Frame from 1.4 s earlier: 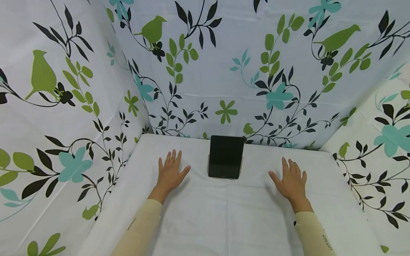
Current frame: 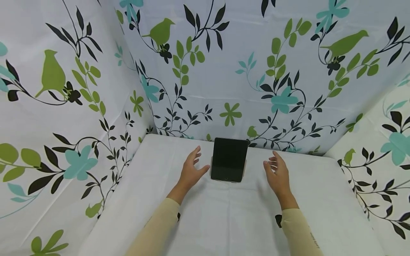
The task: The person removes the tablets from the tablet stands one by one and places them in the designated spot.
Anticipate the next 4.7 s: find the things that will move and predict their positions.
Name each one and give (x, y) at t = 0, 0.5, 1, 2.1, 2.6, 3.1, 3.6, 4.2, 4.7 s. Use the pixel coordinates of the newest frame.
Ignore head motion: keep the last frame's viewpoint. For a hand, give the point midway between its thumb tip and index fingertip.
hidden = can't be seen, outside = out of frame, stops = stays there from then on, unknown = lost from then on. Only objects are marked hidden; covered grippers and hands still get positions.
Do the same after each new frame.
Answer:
black tablet: (229, 160) (229, 160) (229, 160) (229, 159) (229, 160) (230, 160) (230, 160) (227, 157) (222, 153)
left hand: (202, 155) (206, 158) (208, 163) (212, 164) (211, 164) (210, 164) (212, 162) (208, 160) (203, 155)
right hand: (265, 156) (254, 156) (248, 160) (241, 164) (240, 165) (240, 165) (240, 164) (238, 162) (233, 158)

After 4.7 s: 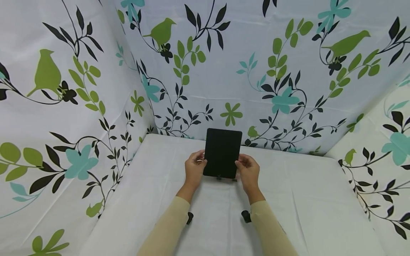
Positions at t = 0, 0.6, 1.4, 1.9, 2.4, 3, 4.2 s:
black tablet: (222, 153) (214, 150) (201, 153) (195, 157) (193, 163) (192, 170) (191, 172)
left hand: (204, 155) (195, 152) (183, 154) (178, 158) (175, 163) (174, 168) (173, 170)
right hand: (234, 158) (226, 154) (213, 156) (208, 162) (204, 167) (204, 173) (201, 176)

